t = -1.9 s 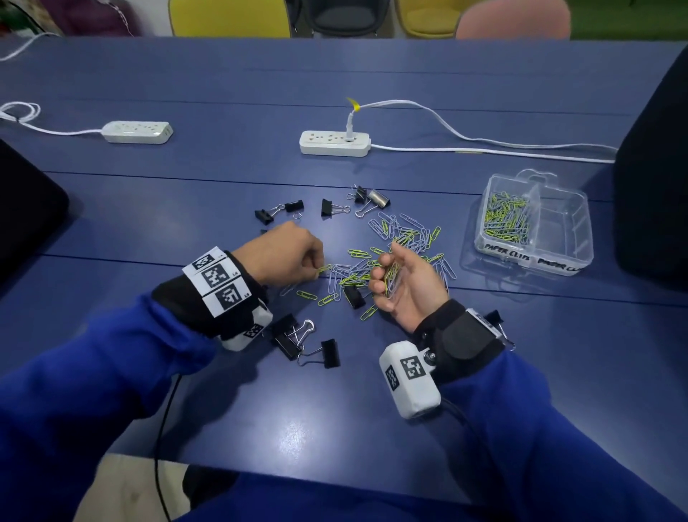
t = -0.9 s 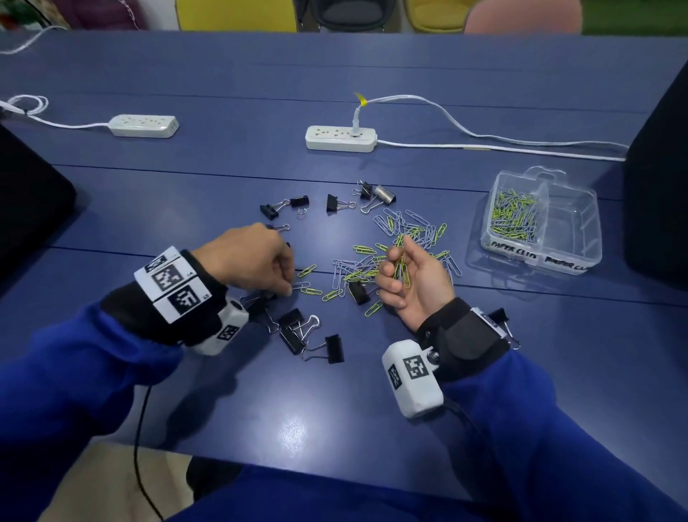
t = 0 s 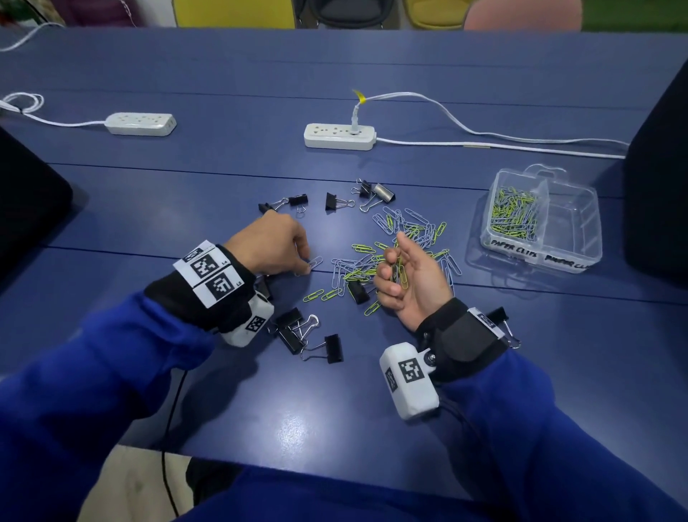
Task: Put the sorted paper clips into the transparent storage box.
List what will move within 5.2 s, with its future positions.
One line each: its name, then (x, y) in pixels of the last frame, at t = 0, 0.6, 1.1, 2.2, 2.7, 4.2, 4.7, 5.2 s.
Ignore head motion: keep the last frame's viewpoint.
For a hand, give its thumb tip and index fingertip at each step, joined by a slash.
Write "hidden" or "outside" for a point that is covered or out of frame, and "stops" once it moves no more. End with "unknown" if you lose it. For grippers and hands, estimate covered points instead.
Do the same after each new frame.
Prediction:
bunch of green and silver paper clips: (400, 270) (397, 271) (409, 267) (427, 258) (419, 262) (432, 266) (427, 274) (427, 271)
black binder clip: (358, 291) (358, 291) (354, 291) hidden hidden (314, 231) stops
left hand: (307, 271)/(305, 262) (330, 262)/(329, 261) (371, 291)/(358, 265) (371, 269)/(364, 249) (360, 263)/(363, 256) (387, 326)/(386, 295) (365, 301)/(380, 297) (366, 294)/(370, 292)
right hand: (399, 234)/(395, 261) (404, 233)/(388, 253) (416, 236)/(403, 250) (432, 230)/(426, 250) (428, 230)/(416, 245) (434, 223)/(432, 250) (437, 220)/(429, 247) (443, 227)/(431, 247)

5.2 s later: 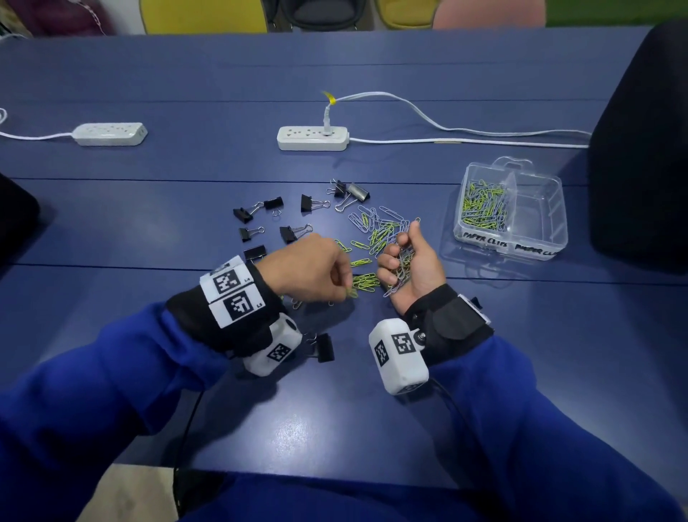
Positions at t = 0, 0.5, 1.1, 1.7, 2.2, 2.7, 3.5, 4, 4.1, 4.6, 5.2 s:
bunch of green and silver paper clips: (402, 267) (401, 265) (408, 264) (406, 264) (533, 165) (488, 187) hidden hidden hidden hidden hidden
bunch of green and silver paper clips: hidden hidden hidden hidden hidden hidden (376, 234) (383, 252) (385, 255) (392, 271) (393, 270)
left hand: (343, 293)/(347, 290) (366, 245)/(370, 244) (348, 268)/(353, 270) (387, 236)/(384, 235) (395, 276)/(408, 237) (386, 266)/(395, 260) (375, 238)/(377, 217) (352, 266)/(354, 246) (353, 262)/(354, 251) (364, 245)/(360, 237) (412, 250)/(406, 241)
right hand: (415, 222)/(404, 242) (415, 230)/(403, 241) (418, 231)/(407, 242) (415, 230)/(400, 240) (549, 125)/(531, 149) (520, 125)/(491, 154) (385, 220)/(352, 228) (403, 243)/(403, 241) (402, 248)/(403, 237) (408, 234)/(388, 239) (426, 238)/(391, 234)

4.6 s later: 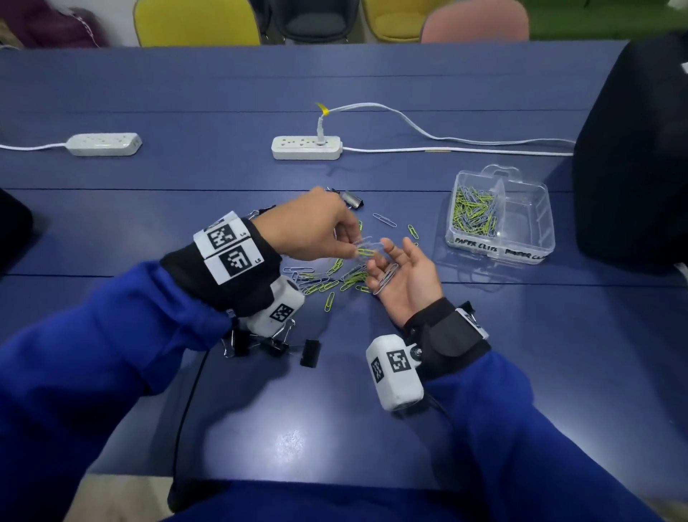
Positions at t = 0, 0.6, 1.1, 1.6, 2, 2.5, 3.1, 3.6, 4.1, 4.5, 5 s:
bunch of green and silver paper clips: (386, 277) (387, 275) (414, 276) (416, 276) (395, 277) (486, 221) (477, 201) hidden hidden hidden hidden
left hand: (358, 251)/(354, 243) (405, 255)/(399, 246) (371, 301)/(382, 262) (366, 265)/(361, 258) (388, 254)/(378, 249) (337, 310)/(345, 263) (333, 294)/(349, 277) (358, 232)/(367, 224) (298, 251)/(315, 244) (270, 293)/(284, 281) (241, 259)/(253, 258)
right hand: (401, 240)/(382, 245) (419, 243)/(384, 240) (420, 240)/(421, 262) (420, 249)/(419, 252) (418, 244)/(396, 244) (479, 199)/(483, 202) (491, 164)/(472, 175) (408, 226)/(386, 215) (390, 256)/(359, 258) (416, 276)/(414, 274) (386, 319)/(370, 315)

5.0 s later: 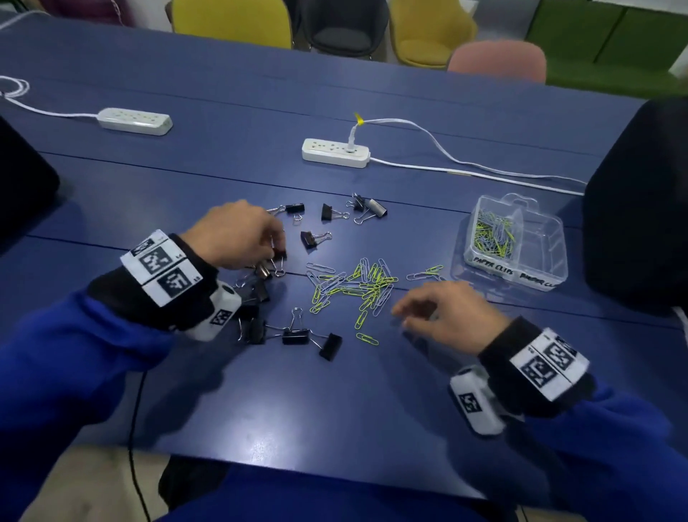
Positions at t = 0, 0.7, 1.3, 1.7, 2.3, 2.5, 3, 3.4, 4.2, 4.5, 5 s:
small bunch of silver paper clips: hidden hidden (359, 280) (359, 271) (436, 205) (495, 202) hidden hidden hidden hidden hidden
small bunch of green and silver paper clips: hidden hidden hidden hidden hidden hidden hidden hidden hidden (406, 262) (422, 287)
pile of green and silver paper clips: (357, 284) (363, 285) (374, 288) (368, 288) stops
left hand: (272, 250)/(284, 250) (337, 288)/(347, 261) (355, 295)/(363, 276) (353, 277)/(358, 272) (434, 210)/(432, 204) (493, 207)/(493, 202) (445, 218)/(451, 219) (326, 308)/(330, 283) (321, 303)/(318, 295) (317, 301)/(320, 296) (325, 283)/(334, 283)
right hand: (408, 325)/(393, 319) (430, 271)/(413, 261) (417, 281)/(407, 282) (413, 280)/(402, 275) (515, 228)/(518, 217) (516, 229)/(513, 223) (497, 236)/(492, 227) (378, 302)/(372, 270) (406, 278)/(387, 266) (415, 270)/(401, 255) (412, 265)/(415, 277)

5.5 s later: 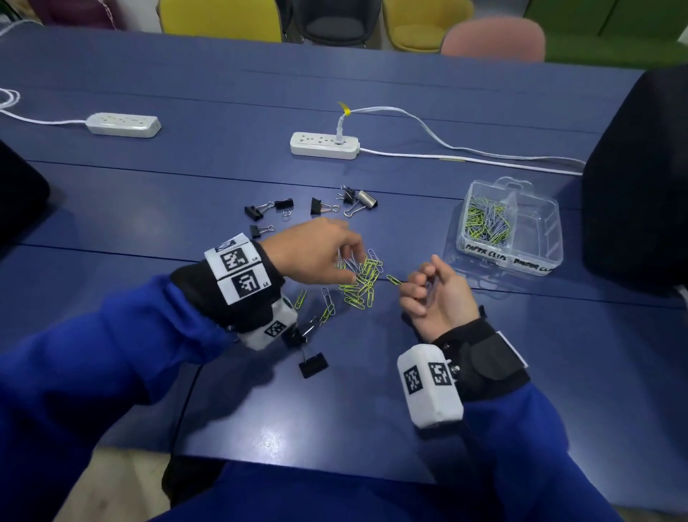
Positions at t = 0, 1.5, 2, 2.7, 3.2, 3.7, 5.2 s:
small bunch of green and silver paper clips: (432, 288) (433, 290) (420, 294) (431, 312) hidden hidden hidden
pile of green and silver paper clips: (360, 280) (356, 271) (347, 275) stops
left hand: (356, 278)/(363, 259) (360, 281)/(352, 254) (345, 275)/(352, 271) (364, 254)/(356, 254) (342, 280)/(340, 276) (330, 275)/(341, 272) (347, 251)/(351, 248)
right hand: (429, 257)/(428, 272) (435, 255)/(432, 271) (434, 254)/(420, 270) (444, 255)/(438, 283) (385, 316)/(390, 307) (387, 301)/(398, 301) (443, 219)/(440, 221)

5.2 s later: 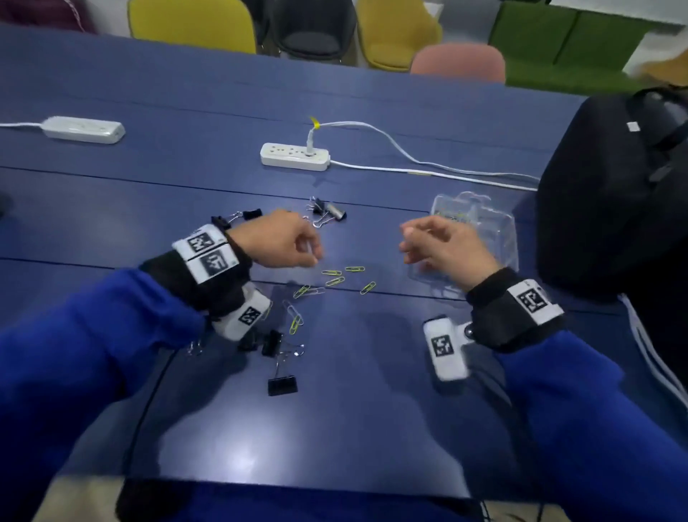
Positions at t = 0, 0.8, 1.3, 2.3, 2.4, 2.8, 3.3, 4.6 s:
small bunch of green and silver paper clips: hidden hidden hidden (366, 288) (374, 288) (378, 292) (384, 298) (380, 306)
left hand: (313, 262)/(318, 259) (266, 303)/(259, 303) (283, 265)/(288, 260) (368, 275)/(361, 263) (367, 262)/(361, 253) (337, 298)/(332, 269) (332, 280)/(320, 280) (296, 291)/(296, 285)
right hand: (405, 232)/(403, 234) (295, 319)/(308, 308) (321, 322)/(328, 317) (383, 253)/(348, 251) (390, 260)/(364, 257) (396, 265)/(392, 285) (384, 264)/(377, 276) (381, 268)/(375, 289)

